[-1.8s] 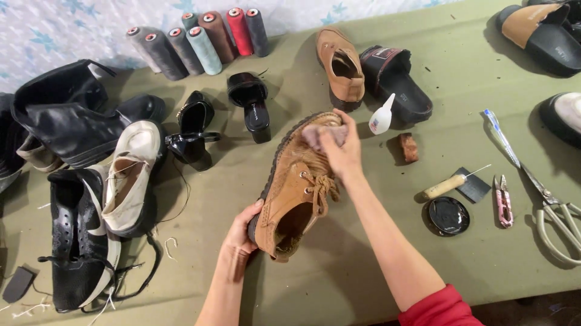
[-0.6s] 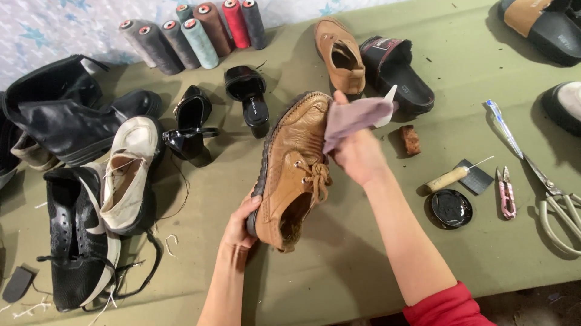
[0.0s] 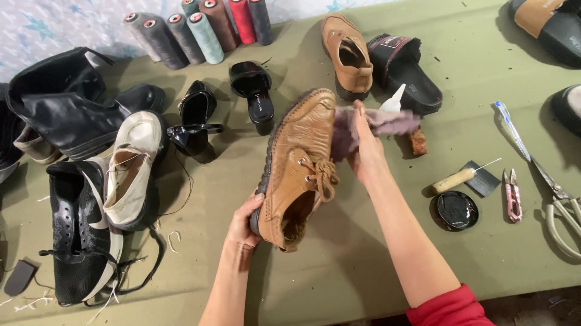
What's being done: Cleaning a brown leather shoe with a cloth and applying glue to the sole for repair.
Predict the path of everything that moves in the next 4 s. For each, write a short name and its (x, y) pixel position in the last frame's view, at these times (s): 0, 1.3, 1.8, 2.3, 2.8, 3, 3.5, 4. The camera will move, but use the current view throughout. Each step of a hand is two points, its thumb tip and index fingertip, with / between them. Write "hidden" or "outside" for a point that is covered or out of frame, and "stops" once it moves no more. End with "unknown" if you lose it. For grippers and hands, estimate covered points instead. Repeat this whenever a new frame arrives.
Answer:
brown leather lace-up shoe: (296, 170) (299, 170) (292, 169) (301, 168) (313, 165) (304, 162) (278, 138) (276, 152)
pink cloth: (363, 125) (320, 131) (344, 128) (356, 121) (335, 125) (341, 121) (282, 184) (289, 213)
left hand: (265, 195)/(270, 180) (266, 195)/(281, 192) (251, 195)/(266, 193) (268, 194)/(281, 188) (304, 205)/(293, 170) (292, 193)/(284, 165) (250, 176)/(263, 167) (250, 176)/(271, 170)
right hand: (353, 103)/(350, 101) (313, 139)/(343, 95) (350, 116)/(340, 94) (373, 108)/(374, 92) (342, 121)/(343, 100) (355, 108)/(345, 98) (262, 221)/(243, 192) (289, 242)/(278, 224)

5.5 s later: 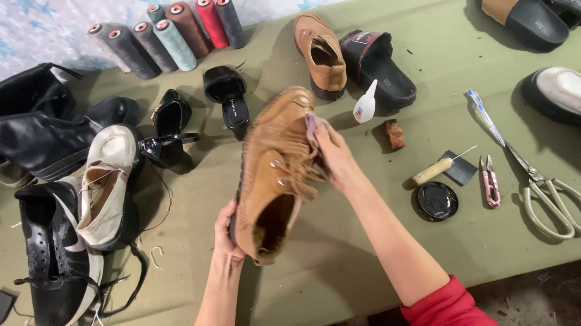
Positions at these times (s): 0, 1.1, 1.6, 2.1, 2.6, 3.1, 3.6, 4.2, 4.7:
brown leather lace-up shoe: (275, 174) (275, 175) (286, 172) (288, 176) (271, 162) (279, 160) (276, 155) stops
pink cloth: (312, 129) (508, 46) (477, 71) stops
white glue bottle: (365, 107) (365, 107) (365, 107) (373, 119) (351, 129) (356, 131) (356, 130) (335, 147) (335, 149)
small white glue cap: (373, 85) (373, 85) (373, 85) (397, 83) (347, 93) (330, 109) (338, 105) (337, 130) (339, 131)
left hand: (234, 197)/(252, 194) (245, 190)/(260, 187) (257, 196)/(271, 188) (270, 197)/(267, 162) (248, 176)/(236, 152) (256, 196)/(238, 163) (258, 194)/(232, 161) (264, 195)/(232, 159) (264, 195)/(228, 158)
right hand: (308, 122)/(305, 114) (502, 70)/(557, 31) (352, 119)/(387, 99) (374, 117)/(375, 113) (355, 129)/(347, 128) (362, 126)/(356, 126) (364, 127)/(362, 127) (330, 160)/(344, 138) (335, 173)/(362, 128)

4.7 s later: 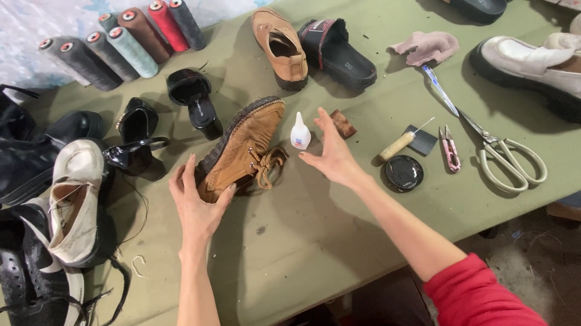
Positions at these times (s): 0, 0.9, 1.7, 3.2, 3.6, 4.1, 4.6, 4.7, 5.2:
brown leather lace-up shoe: (241, 149) (241, 149) (240, 150) (237, 149) (237, 150) (240, 151) (241, 154) (241, 153) (229, 156)
pink cloth: (427, 47) (427, 47) (427, 47) (427, 47) (427, 47) (422, 48) (418, 49) (415, 48) (395, 6)
tan leather shoe: (280, 48) (280, 48) (280, 48) (274, 43) (272, 29) (277, 44) stops
black slide sandal: (337, 53) (337, 53) (337, 53) (309, 20) (313, 28) stops
round black dish: (402, 172) (416, 142) hidden (429, 130) stops
dark gray square patch: (420, 140) (416, 114) (416, 101) stops
left hand: (235, 189)/(193, 157) (234, 188)/(194, 157) (235, 189)/(195, 159) (229, 188)/(194, 159) (229, 188)/(192, 159) (227, 196)/(199, 164) (227, 196)/(201, 165) (227, 198)/(202, 166) (219, 196)/(190, 167)
right hand: (302, 158)/(322, 111) (407, 157)/(425, 139) (400, 131)/(387, 130) (273, 74)/(276, 33) (230, 73)/(232, 39) (322, 45)/(321, 35) (418, 47)/(439, 11) (413, 54)/(429, 28) outside

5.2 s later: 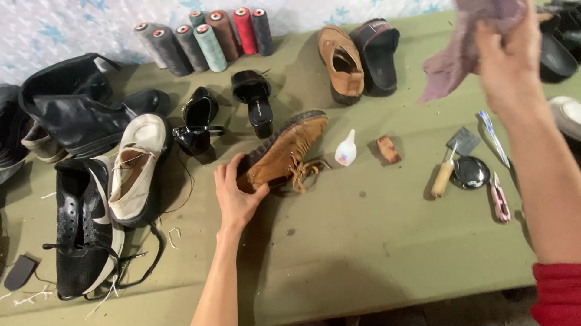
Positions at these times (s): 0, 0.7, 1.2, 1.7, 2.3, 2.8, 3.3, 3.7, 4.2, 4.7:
brown leather lace-up shoe: (282, 152) (279, 151) (283, 155) (279, 151) (277, 152) (293, 142) (293, 142) (293, 142) (293, 142) (278, 139)
pink cloth: (463, 45) (470, 102) stops
white glue bottle: (346, 151) (346, 151) (326, 110) (323, 130) (319, 134) (311, 133) (436, 59) (487, 50) (466, 51) (346, 99)
small white glue cap: (351, 134) (351, 134) (306, 90) (291, 130) (287, 138) (287, 113) (345, 58) (375, 111) stops
left hand: (265, 186)/(245, 154) (264, 187)/(242, 154) (267, 189)/(248, 153) (266, 181)/(247, 150) (269, 182)/(249, 149) (287, 122)/(282, 92) (335, 50)/(335, 62) (367, 105)/(372, 109) (363, 109)/(369, 77) (262, 178)/(240, 143)
right hand: (484, 24)/(497, 4) (345, 166)/(362, 129) (328, 127)/(325, 108) (328, 133)/(323, 121) (324, 136)/(318, 126) (325, 130)/(309, 130) (445, 71)/(427, 55) (502, 59)/(481, 54) (484, 60)/(466, 55) (356, 105)/(354, 104)

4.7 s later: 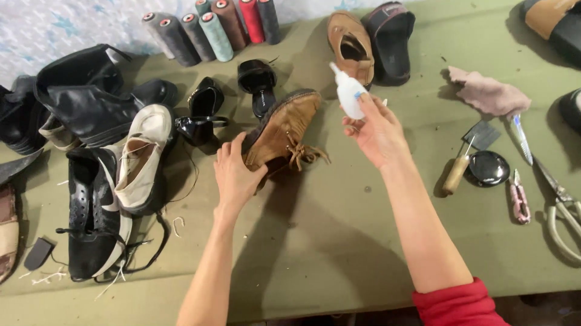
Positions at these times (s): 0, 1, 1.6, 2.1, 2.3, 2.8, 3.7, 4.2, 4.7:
brown leather lace-up shoe: (280, 134) (286, 144) stops
white glue bottle: (350, 94) (338, 126) (356, 117) (354, 121) (353, 122) (353, 120) stops
left hand: (264, 173)/(243, 138) (269, 180)/(257, 145) stops
right hand: (361, 100)/(359, 99) (346, 118)/(342, 119) (366, 109)/(362, 112) (363, 112)/(358, 117) (363, 113)/(358, 118) (361, 113)/(359, 116) (362, 113)/(363, 112) (359, 115)/(364, 109) (355, 118)/(362, 110)

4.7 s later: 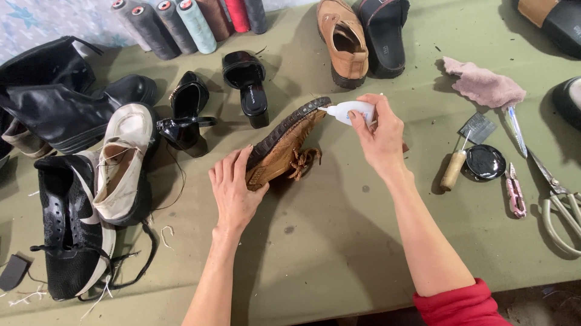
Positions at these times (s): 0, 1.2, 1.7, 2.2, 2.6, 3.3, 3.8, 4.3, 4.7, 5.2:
right hand: (354, 115)/(361, 105) (360, 110)/(361, 107) (359, 112)/(366, 103) (363, 110)/(362, 108) (367, 109)/(369, 107) (361, 112)/(371, 102) (353, 115)/(355, 111) (349, 119)/(353, 111) (345, 121)/(353, 111) (366, 107)/(361, 111)

